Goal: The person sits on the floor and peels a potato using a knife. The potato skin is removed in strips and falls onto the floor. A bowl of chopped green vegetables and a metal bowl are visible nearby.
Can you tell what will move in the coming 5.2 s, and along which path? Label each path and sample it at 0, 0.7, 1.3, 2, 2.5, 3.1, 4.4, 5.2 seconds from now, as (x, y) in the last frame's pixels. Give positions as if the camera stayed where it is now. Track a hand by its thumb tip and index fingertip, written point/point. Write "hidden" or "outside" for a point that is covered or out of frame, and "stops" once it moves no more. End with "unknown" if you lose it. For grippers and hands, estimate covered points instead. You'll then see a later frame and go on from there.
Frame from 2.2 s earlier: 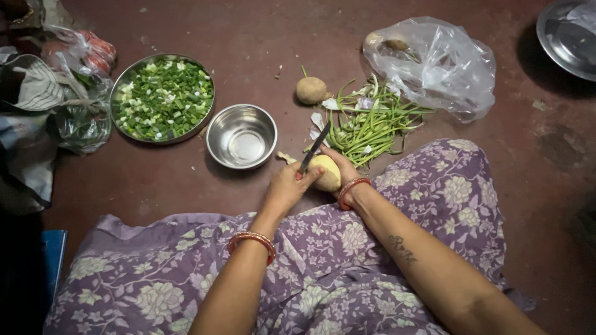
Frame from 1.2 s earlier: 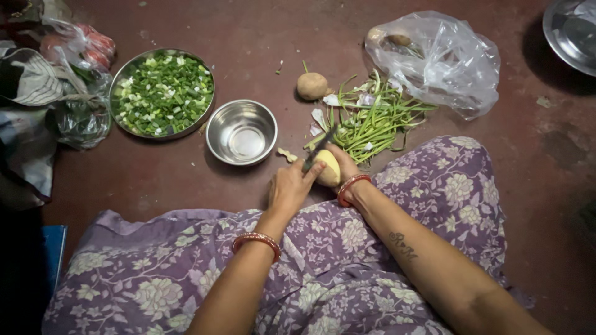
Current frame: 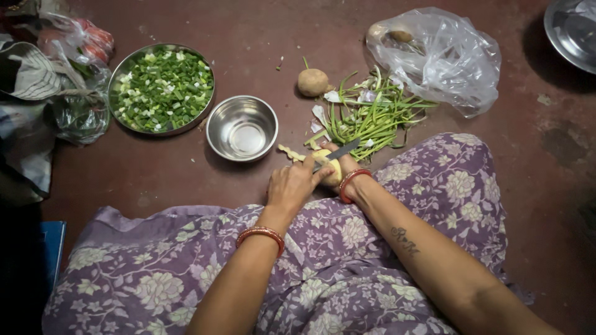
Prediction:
partly peeled potato: (329, 167) (322, 168) (321, 171) (323, 161) (314, 158) (312, 150) (329, 152) (326, 162)
small kitchen knife: (330, 158) (317, 152) (319, 157) (329, 162) (305, 144) (315, 144) (309, 140) (308, 139)
left hand: (330, 171)/(310, 161) (321, 168)/(303, 165) (330, 185)/(306, 157) (328, 176)/(312, 152) (309, 154)/(298, 167) (317, 157)/(298, 160) (304, 147)/(296, 154) (318, 157)/(302, 157)
right hand: (322, 142)/(323, 157) (321, 148)/(308, 156) (319, 146)/(308, 158) (324, 142)/(313, 151) (320, 141)/(306, 153) (323, 145)/(312, 147) (348, 127)/(321, 138) (335, 133)/(317, 146)

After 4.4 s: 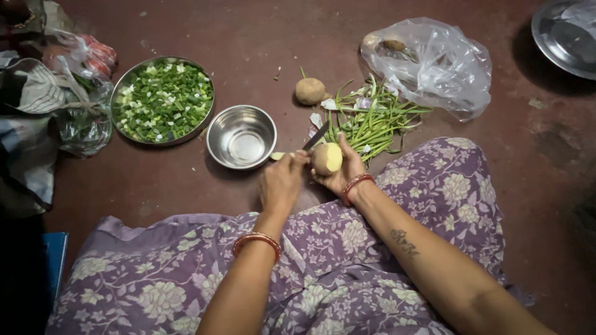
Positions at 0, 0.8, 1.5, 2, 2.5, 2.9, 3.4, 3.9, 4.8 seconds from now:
partly peeled potato: (327, 158) (324, 169) (331, 177) (333, 178) (333, 173) (330, 171) (331, 174) (329, 172) (326, 168)
small kitchen knife: (307, 147) (306, 146) (323, 158) (328, 162) (331, 161) (320, 154) (326, 161) (321, 156) (318, 153)
left hand: (303, 154)/(295, 161) (316, 163)/(301, 163) (334, 188)/(312, 172) (335, 184)/(314, 176) (329, 173)/(318, 166) (326, 170)/(308, 170) (331, 174)/(315, 172) (331, 171)/(308, 161) (328, 173)/(308, 166)
right hand: (346, 133)/(319, 145) (333, 140)/(315, 153) (323, 152)/(314, 167) (322, 148)/(313, 169) (323, 144)/(318, 159) (331, 144)/(318, 156) (334, 153)/(319, 162) (330, 150)/(319, 158) (334, 142)/(314, 157)

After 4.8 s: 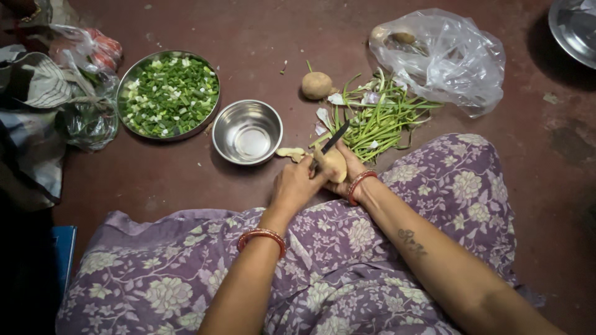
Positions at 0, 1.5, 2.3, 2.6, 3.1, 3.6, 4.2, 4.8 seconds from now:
small kitchen knife: (324, 150) (328, 156) (334, 166) (327, 157) (304, 149) (299, 147) (307, 146) (319, 150)
left hand: (335, 170)/(315, 163) (338, 178)/(308, 159) (336, 173)/(315, 174) (326, 165)/(311, 169) (296, 154)/(294, 163) (298, 165)/(293, 161) (300, 164)/(298, 158) (333, 182)/(310, 162)

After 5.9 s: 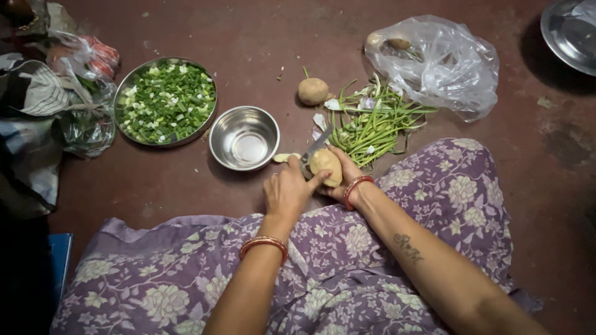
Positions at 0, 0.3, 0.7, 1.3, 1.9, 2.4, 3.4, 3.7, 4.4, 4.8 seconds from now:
small kitchen knife: (310, 153) (311, 153) (317, 154) (324, 161) (305, 149) (315, 146) (321, 154) (328, 158) (308, 144) (306, 151)
left hand: (329, 173)/(296, 168) (329, 175)/(299, 166) (328, 171)/(302, 168) (324, 169)/(307, 171) (299, 166)/(294, 153) (331, 172)/(303, 160) (329, 172)/(306, 161) (327, 171)/(311, 160) (302, 155)/(290, 159) (301, 157)/(287, 163)
right hand: (332, 146)/(316, 157) (327, 147)/(315, 157) (331, 147)/(315, 158) (331, 150)/(317, 158) (343, 139)/(322, 143) (331, 137)/(314, 140) (335, 141)/(317, 143) (336, 138)/(318, 141) (333, 138)/(315, 145) (343, 142)/(321, 145)

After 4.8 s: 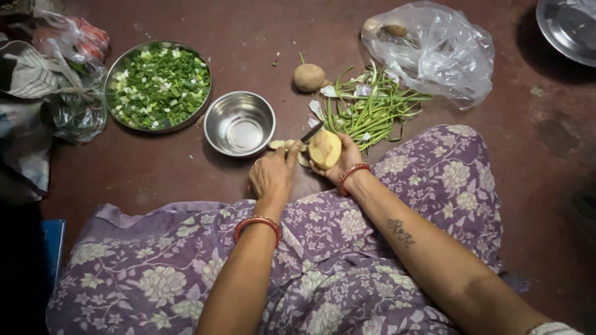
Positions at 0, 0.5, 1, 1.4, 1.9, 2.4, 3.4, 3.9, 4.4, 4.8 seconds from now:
partly peeled potato: (325, 149) (319, 154) (318, 162) (321, 168) (322, 167) (324, 165) (326, 151) (320, 158) stops
small kitchen knife: (302, 141) (300, 133) (308, 143) (312, 150) (317, 152) (321, 154) (297, 144) (308, 143) (319, 150) (325, 154)
left hand: (297, 147)/(283, 154) (295, 150)/(290, 145) (326, 171)/(297, 163) (323, 175)/(302, 167) (322, 167)/(301, 164) (319, 162)/(303, 163) (299, 155)/(291, 145) (326, 167)/(303, 157) (325, 164)/(297, 152) (325, 164)/(309, 165)
right hand: (340, 133)/(318, 136) (330, 134)/(308, 141) (320, 139)/(308, 153) (320, 146)/(307, 160) (322, 144)/(308, 155) (326, 142)/(314, 152) (339, 129)/(317, 140) (323, 134)/(309, 149) (324, 137)/(310, 151) (328, 137)/(312, 148)

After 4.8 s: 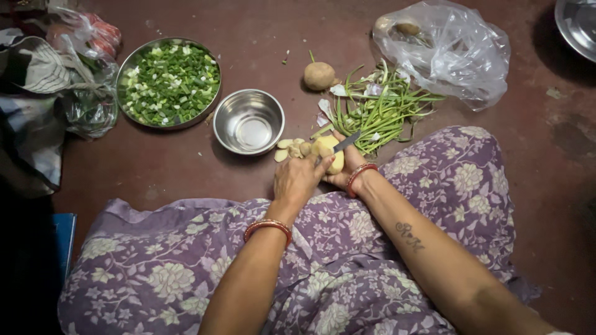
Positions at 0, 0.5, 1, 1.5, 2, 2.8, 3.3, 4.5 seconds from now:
partly peeled potato: (329, 154) (338, 146) (329, 151) (331, 150) (333, 149) (333, 156) (335, 155) (332, 146)
small kitchen knife: (333, 150) (297, 132) (319, 143) (328, 145) (335, 152) (327, 140) (330, 146) (302, 139)
left hand: (333, 159)/(316, 161) (313, 149)/(289, 143) (339, 169)/(307, 148) (336, 165)/(312, 157) (335, 161)/(319, 166) (341, 161)/(309, 151) (336, 159)/(315, 156) (310, 147)/(295, 157)
right hand: (336, 132)/(320, 143) (352, 129)/(329, 132) (334, 130)/(320, 139) (337, 131)/(320, 135) (342, 133)/(322, 134) (338, 137)/(321, 143) (340, 140)/(325, 142) (347, 128)/(323, 130)

